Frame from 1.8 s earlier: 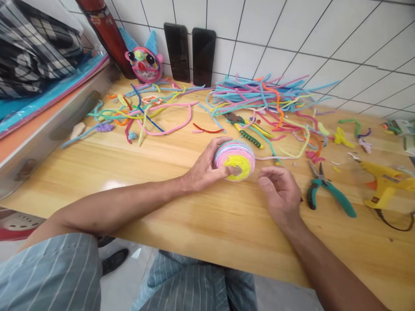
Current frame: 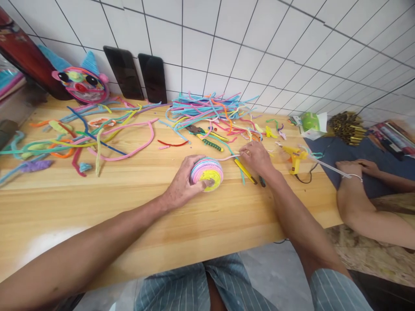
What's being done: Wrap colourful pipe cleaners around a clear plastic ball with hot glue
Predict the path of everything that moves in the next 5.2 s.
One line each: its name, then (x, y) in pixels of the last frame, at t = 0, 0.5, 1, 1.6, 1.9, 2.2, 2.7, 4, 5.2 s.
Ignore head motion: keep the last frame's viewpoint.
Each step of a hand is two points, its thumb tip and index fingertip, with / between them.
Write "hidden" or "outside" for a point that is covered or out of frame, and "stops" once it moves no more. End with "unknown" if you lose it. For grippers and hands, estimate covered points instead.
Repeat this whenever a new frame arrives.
pale yellow pipe cleaner: (250, 136) (250, 136) (290, 121) (238, 178) (238, 163) (236, 162) (232, 163) (229, 161) (232, 160)
right hand: (241, 152)/(240, 153) (236, 152)/(240, 154) (276, 108)/(276, 112) (222, 176)/(217, 178) (220, 178)/(218, 181) (219, 179)/(218, 182) (219, 177)/(218, 179) (219, 177)/(214, 180) (220, 177)/(215, 177)

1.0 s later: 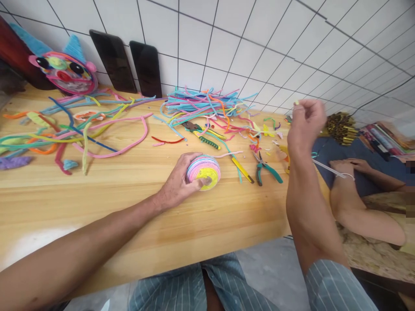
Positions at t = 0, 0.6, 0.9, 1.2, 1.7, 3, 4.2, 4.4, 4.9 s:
pale yellow pipe cleaner: (289, 119) (235, 177) (235, 161) (233, 160) (229, 161) (226, 159) (230, 158) (229, 159) (230, 162)
left hand: (206, 179)/(202, 156) (209, 179)/(202, 154) (210, 180)/(202, 154) (210, 181)/(203, 154) (211, 182)/(203, 154) (211, 180)/(204, 155) (208, 173)/(196, 150) (208, 173)/(195, 150) (207, 173)/(193, 149)
right hand: (277, 104)/(276, 109) (219, 175)/(214, 177) (217, 176)/(214, 180) (216, 177)/(215, 181) (216, 175)/(215, 178) (216, 176)/(211, 178) (217, 175)/(211, 176) (216, 176)/(209, 176) (213, 175)/(206, 176)

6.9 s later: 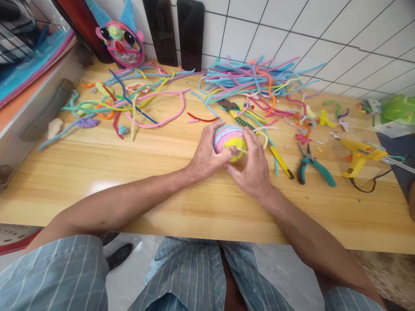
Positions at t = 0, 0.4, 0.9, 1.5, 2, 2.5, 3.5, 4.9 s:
left hand: (238, 150)/(223, 124) (236, 149)/(223, 125) (236, 149)/(223, 125) (236, 150)/(223, 126) (235, 150)/(223, 126) (237, 146)/(224, 127) (233, 145)/(220, 123) (235, 142)/(224, 124)
right hand: (224, 161)/(245, 129) (224, 159)/(241, 128) (224, 159)/(243, 128) (223, 159)/(242, 128) (223, 159)/(243, 128) (223, 160)/(242, 128) (246, 150)/(238, 149) (248, 150)/(238, 147)

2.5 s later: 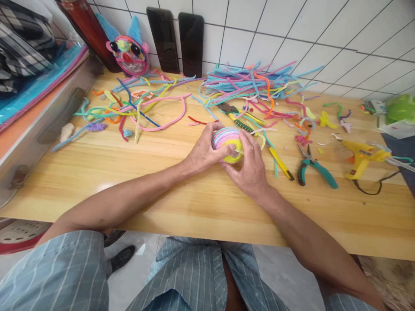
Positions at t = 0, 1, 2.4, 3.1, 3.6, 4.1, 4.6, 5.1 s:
right hand: (222, 161)/(239, 129) (243, 151)/(235, 150) (245, 151)/(236, 149) (245, 151)/(234, 145) (245, 151)/(235, 145) (242, 152)/(235, 145) stops

